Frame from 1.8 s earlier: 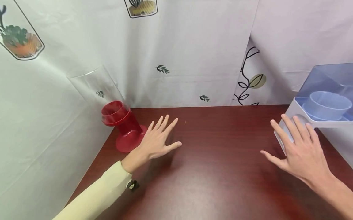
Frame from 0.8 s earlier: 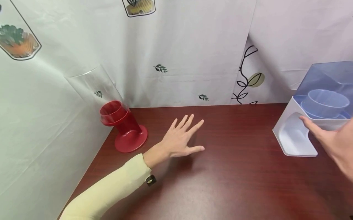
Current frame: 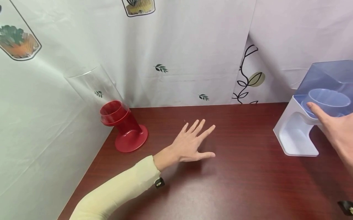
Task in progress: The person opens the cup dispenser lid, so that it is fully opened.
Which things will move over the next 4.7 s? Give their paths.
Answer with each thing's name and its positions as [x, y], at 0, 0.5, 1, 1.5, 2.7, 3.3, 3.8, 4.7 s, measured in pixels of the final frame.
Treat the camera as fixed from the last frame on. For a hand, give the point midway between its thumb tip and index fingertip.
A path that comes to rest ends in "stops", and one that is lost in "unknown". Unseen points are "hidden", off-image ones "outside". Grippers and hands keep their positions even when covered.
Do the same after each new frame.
translucent blue dispenser lid: [327, 89] [328, 89] [327, 89] [322, 92] [294, 103] [280, 107] [269, 110] [258, 109]
white cup dispenser base: [301, 123] [301, 123] [299, 124] [295, 127] [273, 136] [263, 139] [255, 142] [247, 140]
left hand: [215, 142] [225, 142] [238, 141] [247, 139] [250, 126] [252, 124] [251, 127] [242, 126]
right hand: [336, 93] [338, 92] [338, 92] [335, 95] [301, 108] [288, 112] [280, 115] [268, 113]

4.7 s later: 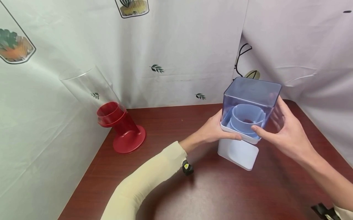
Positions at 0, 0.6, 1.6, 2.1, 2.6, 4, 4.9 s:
translucent blue dispenser lid: [251, 107] [236, 105] [214, 103] [205, 104] [199, 105] stops
white cup dispenser base: [242, 137] [231, 135] [213, 132] [206, 131] [201, 132] stops
left hand: [237, 124] [225, 123] [206, 121] [199, 120] [193, 121] stops
right hand: [261, 111] [245, 108] [224, 106] [215, 106] [209, 107] [203, 92] [202, 92]

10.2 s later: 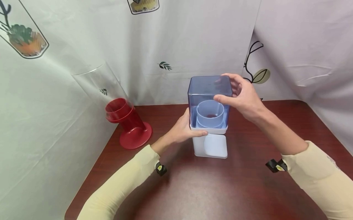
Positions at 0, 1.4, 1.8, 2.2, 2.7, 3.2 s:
translucent blue dispenser lid: [210, 101] [217, 100] [218, 98] [221, 96] [227, 94] hidden
right hand: [216, 86] [224, 85] [227, 83] [230, 81] [238, 79] unknown

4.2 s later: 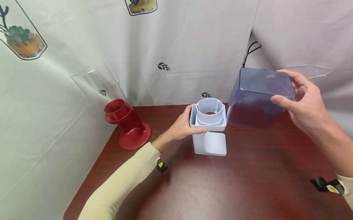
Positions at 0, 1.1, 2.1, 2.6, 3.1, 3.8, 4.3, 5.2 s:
translucent blue dispenser lid: [260, 98] [263, 118] [261, 126] [259, 126] [259, 125] [258, 122] [258, 120] [257, 114]
white cup dispenser base: [208, 126] [209, 125] [210, 122] [210, 120] [211, 118] [212, 115] [212, 112] [213, 107]
left hand: [200, 118] [201, 116] [201, 113] [202, 111] [202, 110] [204, 106] [205, 104] [207, 99]
right hand: [275, 85] [274, 108] [269, 117] [268, 117] [269, 117] [271, 112] [265, 111] [264, 105]

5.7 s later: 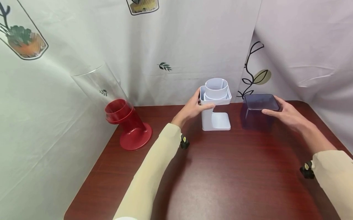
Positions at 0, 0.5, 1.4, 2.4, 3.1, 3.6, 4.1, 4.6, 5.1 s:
translucent blue dispenser lid: [259, 111] [259, 109] [257, 105] stops
white cup dispenser base: [216, 104] [217, 102] [219, 98] [220, 95] stops
left hand: [209, 96] [210, 93] [212, 89] [212, 89] [212, 92] [209, 102] [202, 114] [192, 119] [178, 123]
right hand: [266, 102] [264, 100] [265, 96] [267, 95] [270, 96] [274, 96] [273, 100] [267, 108] [254, 115]

